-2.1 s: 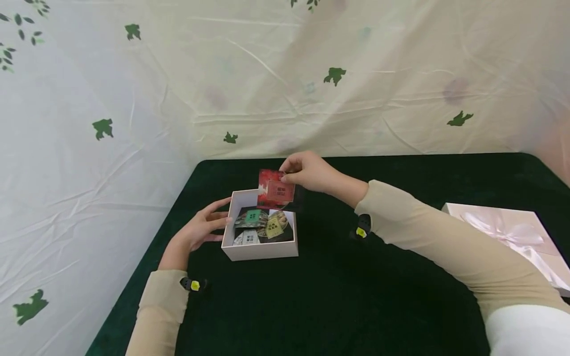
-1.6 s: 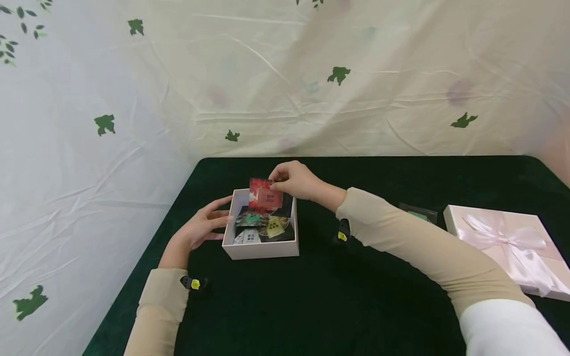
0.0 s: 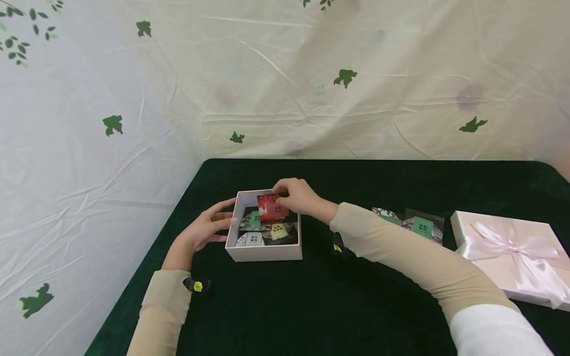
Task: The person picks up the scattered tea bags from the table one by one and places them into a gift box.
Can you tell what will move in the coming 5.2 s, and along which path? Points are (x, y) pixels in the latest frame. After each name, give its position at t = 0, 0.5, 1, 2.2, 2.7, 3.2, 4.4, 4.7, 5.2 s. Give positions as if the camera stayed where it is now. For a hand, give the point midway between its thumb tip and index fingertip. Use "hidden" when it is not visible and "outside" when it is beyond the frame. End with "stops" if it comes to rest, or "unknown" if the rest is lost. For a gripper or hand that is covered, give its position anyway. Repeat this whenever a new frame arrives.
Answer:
red tea bag: (273, 209) (282, 216) stops
right hand: (276, 196) (286, 187) (310, 179) (385, 180) (413, 191) (425, 211) (430, 221) (432, 217) (431, 214)

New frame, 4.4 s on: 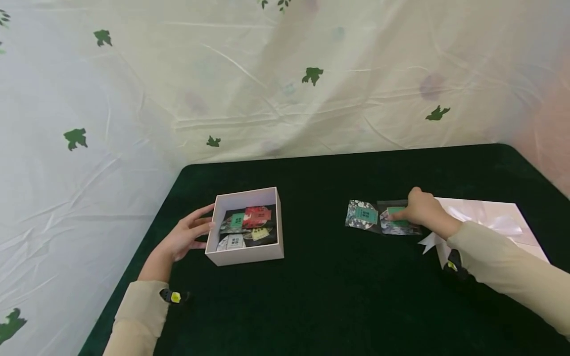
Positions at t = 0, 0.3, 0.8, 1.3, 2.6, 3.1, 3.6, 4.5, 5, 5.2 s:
gray tea bag with green label: (398, 218) (395, 217) (394, 214) (385, 206) (309, 187) (280, 196) (259, 210) (248, 233) stops
right hand: (402, 209) (404, 206) (402, 203) (395, 191) (321, 171) (292, 180) (270, 194) (261, 212) (280, 202) (293, 196)

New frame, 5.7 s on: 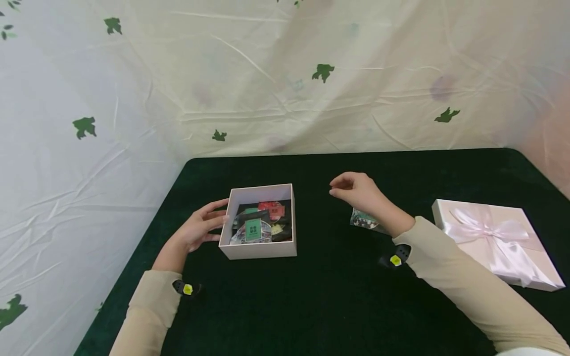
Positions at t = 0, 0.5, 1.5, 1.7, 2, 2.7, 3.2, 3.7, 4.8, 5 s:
floral tea bag with teal label: (366, 220) (366, 220) (370, 215) (371, 215) (370, 214) (369, 217) (367, 218) (353, 209) (299, 197) (291, 197)
right hand: (333, 188) (361, 192) (373, 207) (373, 208) (375, 209) (375, 205) (373, 203) (358, 194) (306, 181) (296, 180)

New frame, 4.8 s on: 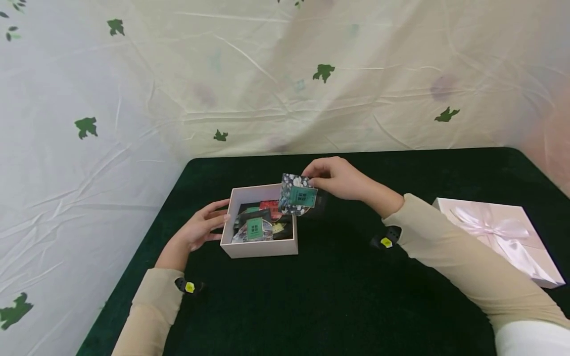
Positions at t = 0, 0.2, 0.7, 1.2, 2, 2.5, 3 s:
floral tea bag with teal label: (301, 196) (292, 197) (272, 199) (267, 216) (271, 232) stops
right hand: (308, 180) (298, 179) (276, 181) (270, 199) (288, 197) (305, 193) unknown

